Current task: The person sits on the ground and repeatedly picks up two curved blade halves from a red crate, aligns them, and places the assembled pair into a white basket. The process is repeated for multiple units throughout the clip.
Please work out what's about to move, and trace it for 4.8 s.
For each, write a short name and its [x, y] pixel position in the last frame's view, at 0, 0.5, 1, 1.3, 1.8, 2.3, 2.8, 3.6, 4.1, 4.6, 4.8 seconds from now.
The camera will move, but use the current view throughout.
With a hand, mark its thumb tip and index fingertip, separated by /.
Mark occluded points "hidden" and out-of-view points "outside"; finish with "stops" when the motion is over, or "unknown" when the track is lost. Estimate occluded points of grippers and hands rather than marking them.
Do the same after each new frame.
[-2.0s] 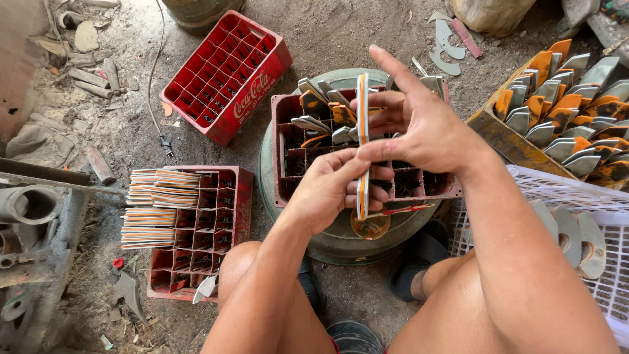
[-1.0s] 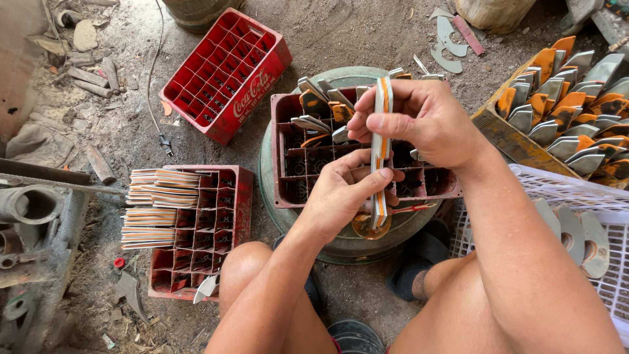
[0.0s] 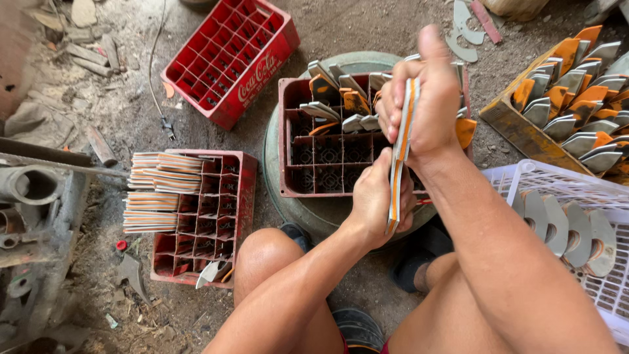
gray and orange layered blade stack: [401, 155] [405, 163] [397, 149] [342, 125] [523, 98] [579, 217] [558, 226] [550, 221] [549, 218] [551, 218] [548, 223]
left hand: [387, 146]/[396, 187] [389, 154]/[404, 195] [380, 145]/[394, 177] [347, 121]/[363, 154] [382, 148]/[394, 166] [381, 180]/[389, 167] [375, 161]/[379, 156] [385, 172]/[387, 170] [387, 173]/[386, 172] [392, 174]/[390, 175] [397, 177]/[396, 170]
right hand: [440, 32]/[411, 104] [402, 33]/[412, 109] [461, 18]/[406, 95] [376, 97]/[376, 106] [503, 80]/[516, 77] [570, 222]/[591, 210] [549, 233]/[569, 228] [543, 228]/[561, 221] [542, 228]/[560, 220] [543, 227]/[563, 218] [564, 215]/[580, 210]

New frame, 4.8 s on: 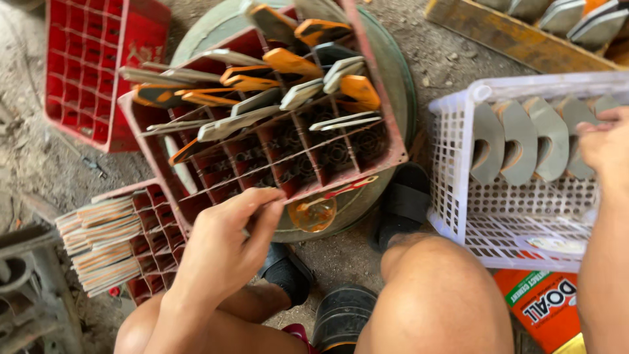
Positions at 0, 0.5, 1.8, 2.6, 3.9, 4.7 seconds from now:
orange curved blade piece: [361, 91] [361, 91] [245, 96] [234, 119] [261, 130] [262, 130]
gray curved blade piece: [349, 124] [349, 124] [370, 124] hidden [203, 185] [203, 185]
left hand: [278, 208]/[280, 195] [234, 224]/[250, 187] [176, 200]/[205, 174] [169, 203]/[193, 177] [199, 211]/[213, 179] [201, 213]/[214, 177]
right hand: [570, 121]/[592, 106] [377, 114]/[387, 78] [389, 129]/[378, 109] [237, 119]/[215, 81] [118, 211]/[112, 145] [113, 215]/[103, 135]

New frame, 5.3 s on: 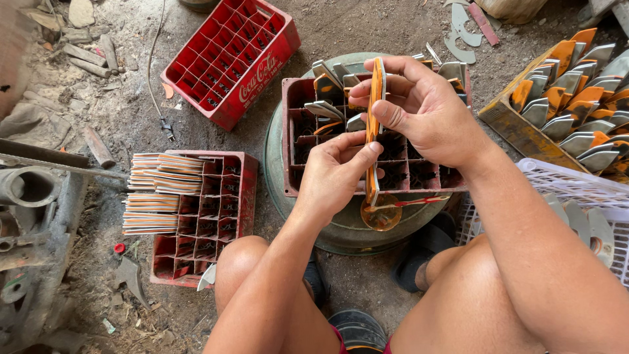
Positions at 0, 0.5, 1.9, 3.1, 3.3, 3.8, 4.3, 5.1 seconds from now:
orange curved blade piece: [374, 131] [372, 131] [391, 142] [389, 144] [389, 144] [403, 146] [402, 147] [402, 170]
gray curved blade piece: [379, 131] [377, 131] [396, 143] [395, 144] [395, 144] [423, 142] [407, 149] [416, 163]
left hand: [377, 146]/[377, 136] [375, 145]/[378, 135] [384, 161]/[394, 157] [390, 164]/[394, 158] [392, 162]/[395, 157] [368, 138]/[397, 167] [393, 148]/[399, 191] [418, 162]/[395, 217]
right hand: [377, 108]/[369, 67] [371, 115]/[367, 58] [391, 145]/[392, 59] [393, 120]/[380, 75] [390, 117]/[380, 77] [447, 35]/[419, 105] [452, 28]/[413, 98] [418, 47]/[401, 77]

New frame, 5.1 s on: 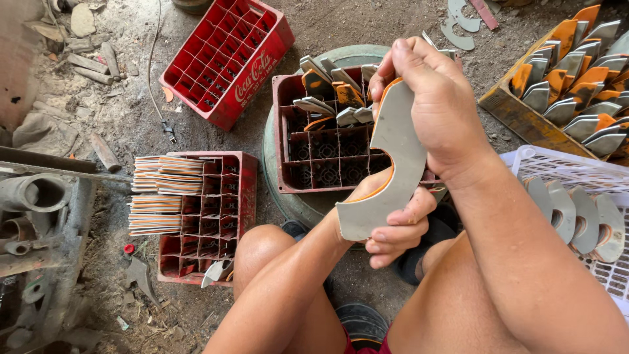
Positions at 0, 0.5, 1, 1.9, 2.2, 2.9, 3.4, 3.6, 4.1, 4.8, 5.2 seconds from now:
orange curved blade piece: [391, 169] [411, 143] [390, 146] [377, 124] [375, 127] [398, 150] [359, 118] [355, 116] [376, 119] [384, 128] [423, 125]
gray curved blade piece: [405, 162] [416, 145] [394, 154] hidden hidden [403, 152] [363, 118] [362, 118] [382, 119] [390, 128] [428, 125]
gray curved blade piece: hidden hidden hidden hidden hidden hidden [441, 141] [439, 144] [448, 111] [369, 122] [352, 115]
left hand: [408, 160]/[386, 218] [404, 136]/[408, 184] [371, 132]/[383, 172] [321, 122]/[378, 165] [325, 123]/[374, 166] [393, 130]/[400, 172] [340, 111]/[369, 139] [340, 109]/[351, 111] [380, 118]/[380, 122] [387, 141]/[390, 132] [358, 145]/[343, 133]
right hand: [401, 43]/[386, 75] [454, 13]/[425, 93] [433, 23]/[399, 102] [487, 14]/[398, 75] [464, 19]/[394, 90] [475, 21]/[416, 104] [428, 52]/[414, 76] [439, 158]/[436, 128] [446, 83]/[450, 66] [391, 96]/[379, 93] [387, 84]/[396, 73]

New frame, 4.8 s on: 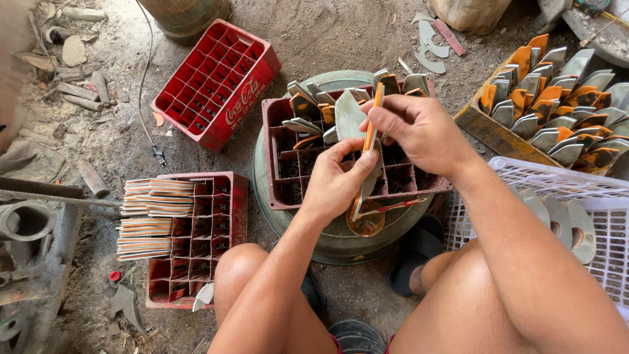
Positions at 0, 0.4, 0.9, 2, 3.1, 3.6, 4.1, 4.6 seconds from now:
orange curved blade piece: [370, 143] [404, 139] [379, 144] [355, 131] [360, 143] [361, 144] [362, 144] [356, 151]
gray curved blade piece: [374, 143] [408, 139] [384, 143] [369, 130] [364, 143] [365, 144] [366, 144] [360, 151]
gray curved blade piece: [356, 138] [339, 131] [347, 146] [334, 140] [349, 143] [350, 144] [354, 145] [349, 152]
left hand: [373, 154]/[375, 147] [346, 158]/[332, 148] [355, 160]/[347, 155] [341, 147]/[339, 139] [353, 152]/[351, 143] [357, 153]/[352, 144] [359, 154]/[356, 145] [357, 155]/[356, 151]
right hand: [373, 113]/[363, 112] [370, 103]/[377, 95] [342, 123]/[347, 114] [343, 123]/[358, 89] [358, 110]/[348, 94] [358, 109]/[349, 94] [361, 105]/[352, 92] [351, 148]/[349, 80]

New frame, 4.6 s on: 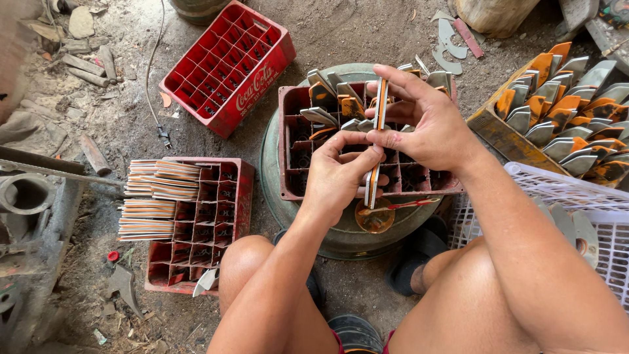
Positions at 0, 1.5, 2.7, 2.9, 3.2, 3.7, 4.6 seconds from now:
orange curved blade piece: [376, 143] [384, 139] [405, 163] [393, 168] [402, 159] [397, 135] [388, 90]
gray curved blade piece: [380, 143] [388, 140] [410, 164] [397, 168] [407, 160] hidden hidden
gray curved blade piece: [372, 143] [378, 138] [394, 158] [388, 168] [389, 153] [370, 140] [371, 139]
left hand: [377, 147]/[374, 142] [377, 149]/[377, 147] [373, 140]/[394, 175] [391, 160]/[395, 195] [363, 135]/[389, 177] [330, 134]/[370, 171] [334, 128]/[369, 172]
right hand: [372, 139]/[376, 67] [389, 109]/[376, 93] [454, 62]/[408, 121] [405, 63]/[395, 123] [432, 37]/[409, 119] [444, 35]/[383, 90] [439, 28]/[386, 103]

